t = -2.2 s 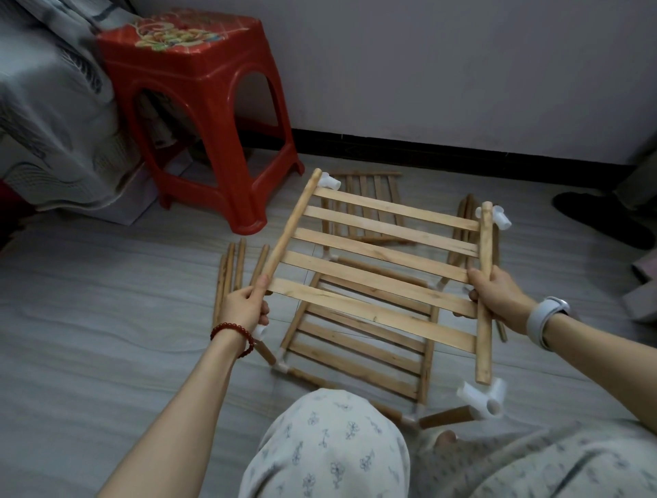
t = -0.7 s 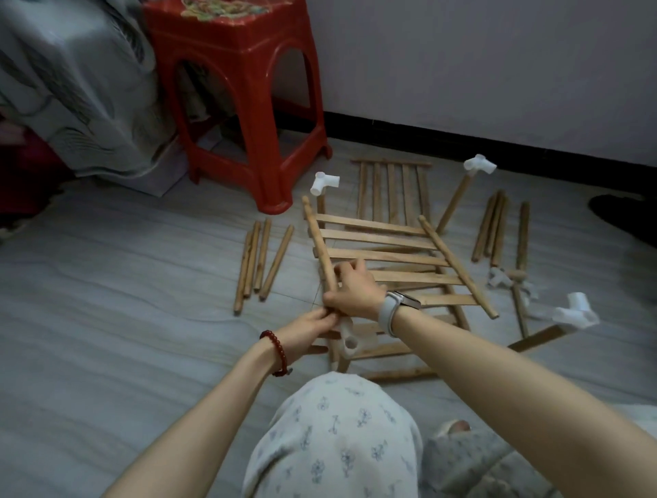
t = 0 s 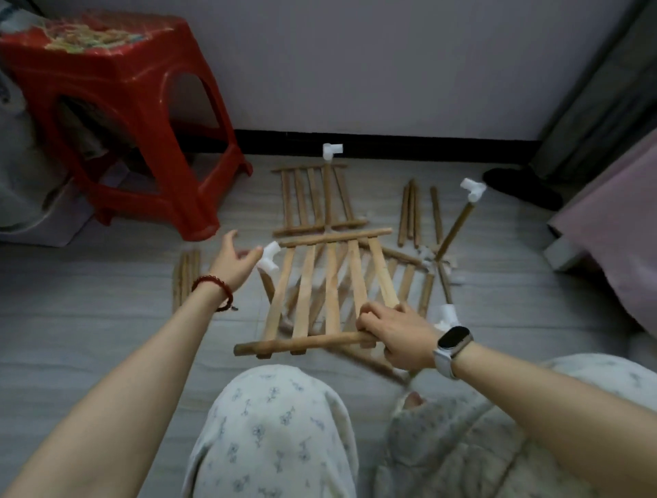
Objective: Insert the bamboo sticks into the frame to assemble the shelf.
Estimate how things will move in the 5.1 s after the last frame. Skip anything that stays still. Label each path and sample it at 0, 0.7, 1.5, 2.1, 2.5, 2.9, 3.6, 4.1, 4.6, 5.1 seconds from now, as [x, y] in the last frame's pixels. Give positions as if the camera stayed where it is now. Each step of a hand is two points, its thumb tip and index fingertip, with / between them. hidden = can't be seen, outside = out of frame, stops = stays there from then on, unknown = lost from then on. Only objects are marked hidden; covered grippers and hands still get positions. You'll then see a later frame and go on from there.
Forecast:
slatted bamboo shelf panel: [331, 291] [336, 302] [342, 290] [344, 299] [343, 297] [344, 302] [338, 303] [360, 315] [400, 278] [397, 279]
bamboo shelf frame with white connectors: [354, 303] [365, 304] [336, 307] [339, 310] [339, 306] [341, 308] [329, 299] [340, 318] [365, 290] [362, 293]
left hand: [262, 246]/[244, 233] [267, 281]/[269, 303] [227, 293]/[243, 311] [259, 281]/[258, 307] [247, 285]/[244, 307] [240, 289]/[246, 308] [241, 287]/[247, 306] [308, 323]/[304, 338] [270, 249]/[261, 227] [262, 250]/[241, 228]
right hand: [379, 339]/[361, 333] [334, 360]/[333, 347] [332, 322]/[327, 319] [330, 315]/[319, 312] [296, 316]/[304, 317] [297, 322]/[306, 321] [293, 323]/[304, 324] [364, 338]/[364, 327] [437, 265]/[472, 246] [448, 263]/[462, 252]

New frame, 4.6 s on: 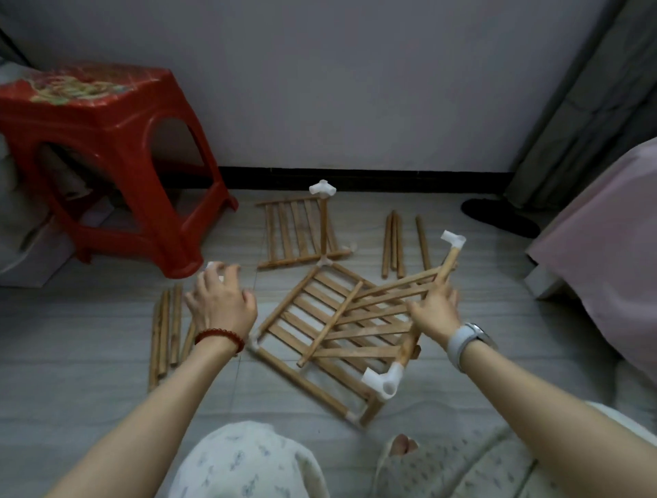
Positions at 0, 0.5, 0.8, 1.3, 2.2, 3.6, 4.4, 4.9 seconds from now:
slatted bamboo shelf panel: [375, 314] [372, 316] [357, 298] [347, 282] [329, 276] [298, 298] [290, 303] [282, 303]
bamboo shelf frame with white connectors: [334, 334] [331, 337] [330, 342] [327, 338] [333, 329] [294, 354] [281, 357] [282, 351]
left hand: [242, 292]/[233, 270] [234, 292]/[214, 271] [224, 301]/[195, 296] [278, 290]/[261, 273] [266, 293]/[260, 303] [190, 338]/[193, 355] [181, 334]/[174, 361] [191, 337]/[184, 361]
right hand: [409, 301]/[442, 280] [420, 298]/[433, 286] [424, 293]/[428, 278] [417, 267]/[416, 259] [388, 265]/[389, 246] [249, 374]/[247, 369] [196, 378]/[200, 370] [188, 381]/[196, 363]

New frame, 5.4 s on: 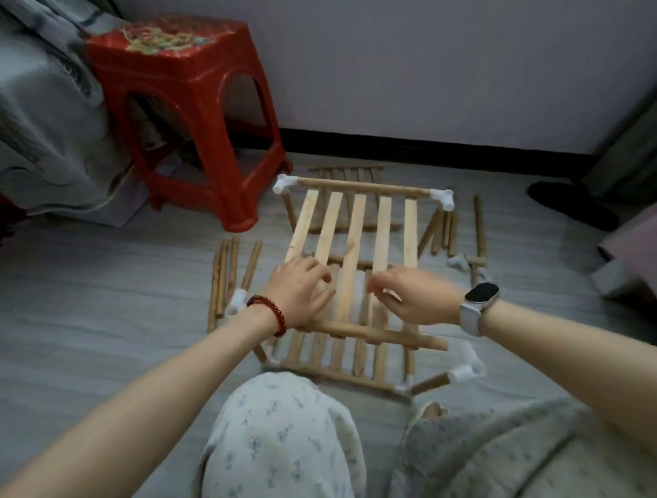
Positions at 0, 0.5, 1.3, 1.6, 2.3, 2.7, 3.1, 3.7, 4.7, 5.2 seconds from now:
slatted bamboo shelf panel: [351, 257] [364, 261] [367, 252] [364, 253] [362, 249] [348, 240] [330, 231] [351, 208] [351, 205] [332, 211]
bamboo shelf frame with white connectors: [347, 318] [367, 322] [379, 307] [377, 309] [369, 298] [357, 296] [352, 293] [388, 252] [386, 248] [368, 251]
bamboo stick: hidden hidden [465, 227] [465, 227] [465, 227] [465, 227] [465, 227] [465, 227] [458, 262] [454, 270]
left hand: [335, 286]/[330, 277] [438, 348]/[437, 329] [445, 335]/[442, 329] [445, 338]/[435, 333] [423, 334]/[409, 322] [386, 309]/[381, 307] [387, 240]/[384, 227] [445, 190]/[433, 192] [437, 189]/[425, 187] [423, 209]/[425, 173]
right hand: [377, 290]/[364, 287] [452, 324]/[455, 360] [477, 295]/[466, 319] [469, 292]/[454, 317] [449, 299]/[435, 293] [406, 292]/[396, 303] [409, 289]/[404, 300] [477, 246]/[474, 249] [431, 276]/[442, 273] [445, 275]/[450, 275]

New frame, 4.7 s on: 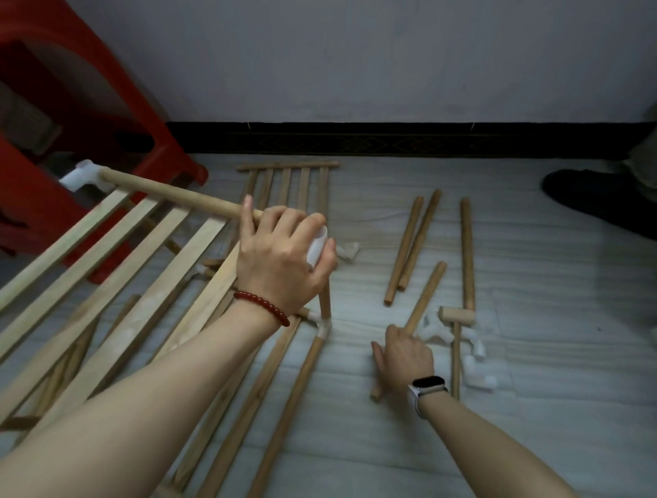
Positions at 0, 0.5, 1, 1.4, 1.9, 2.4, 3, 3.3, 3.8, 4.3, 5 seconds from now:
slatted bamboo shelf panel: [113, 308] [88, 320] [50, 355] outside [58, 372] [60, 375] outside [6, 415] [40, 393] outside outside
bamboo shelf frame with white connectors: [210, 385] [178, 392] outside outside outside outside outside outside [110, 497] outside outside
bamboo stick: [411, 329] [401, 348] [346, 472] outside outside outside outside outside outside outside outside
left hand: [329, 237]/[315, 230] [308, 278]/[304, 207] outside outside outside outside outside [211, 453]/[235, 360] [250, 370]/[285, 348] [220, 497]/[246, 432] outside
right hand: [370, 352]/[388, 344] [388, 358]/[399, 350] [326, 462]/[329, 453] outside outside outside outside/[130, 467] [270, 449]/[256, 491] [305, 424]/outside [328, 393]/[309, 472] [334, 412]/[307, 490]

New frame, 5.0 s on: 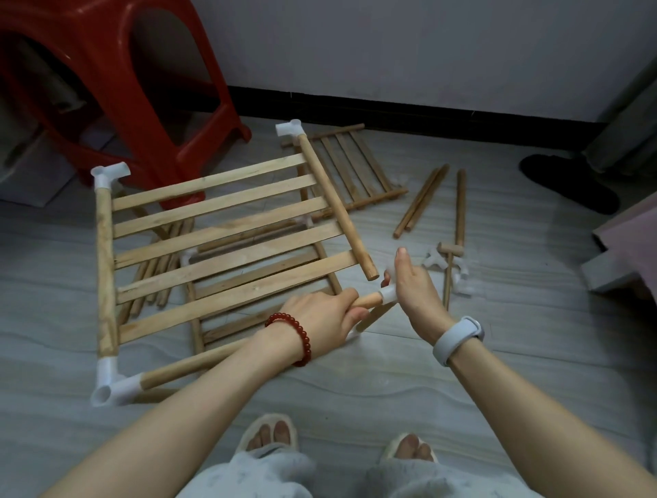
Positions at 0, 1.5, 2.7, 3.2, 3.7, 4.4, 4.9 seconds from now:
slatted bamboo shelf panel: [221, 232] [216, 212] [224, 211] [218, 210] [230, 211] [213, 233] [169, 246]
bamboo shelf frame with white connectors: [262, 293] [254, 281] [262, 276] [263, 274] [277, 278] [270, 299] [214, 306]
bamboo stick: [262, 339] [179, 322] [178, 311] [167, 301] [149, 278] [50, 243] [50, 243]
left hand: [366, 303]/[352, 303] [318, 341]/[292, 323] [307, 339]/[274, 352] [283, 336]/[249, 317] [239, 357]/[231, 327] [262, 314]/[269, 258] [395, 230]/[389, 203]
right hand: [399, 244]/[383, 282] [302, 261]/[303, 279] [300, 275]/[303, 290] unknown

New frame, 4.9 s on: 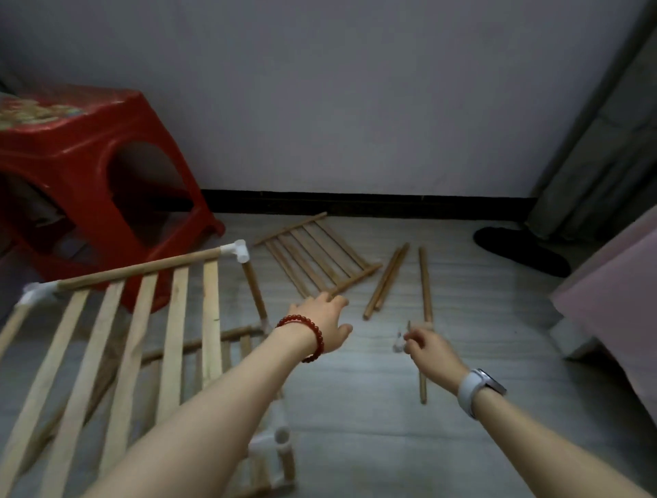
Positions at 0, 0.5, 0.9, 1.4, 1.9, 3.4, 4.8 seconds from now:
slatted bamboo shelf panel: [128, 359] [141, 355] [150, 352] [161, 348] [145, 368] [162, 330] [168, 325]
bamboo shelf frame with white connectors: [190, 421] [190, 421] [190, 421] [200, 411] [216, 404] [244, 372] [232, 386]
bamboo stick: [425, 284] [428, 279] [429, 282] [384, 327] [345, 357] [283, 365] [272, 393]
left hand: [352, 321]/[347, 294] [362, 345]/[362, 320] [352, 337]/[346, 329] [300, 332]/[292, 316] [248, 410]/[222, 379] [160, 491]/[161, 484] [282, 302]/[309, 267]
right hand: [410, 340]/[402, 337] [423, 304]/[434, 305] [429, 297]/[434, 302] [400, 285]/[400, 294] [359, 280]/[356, 272] [309, 308]/[294, 325] [310, 303]/[310, 307]

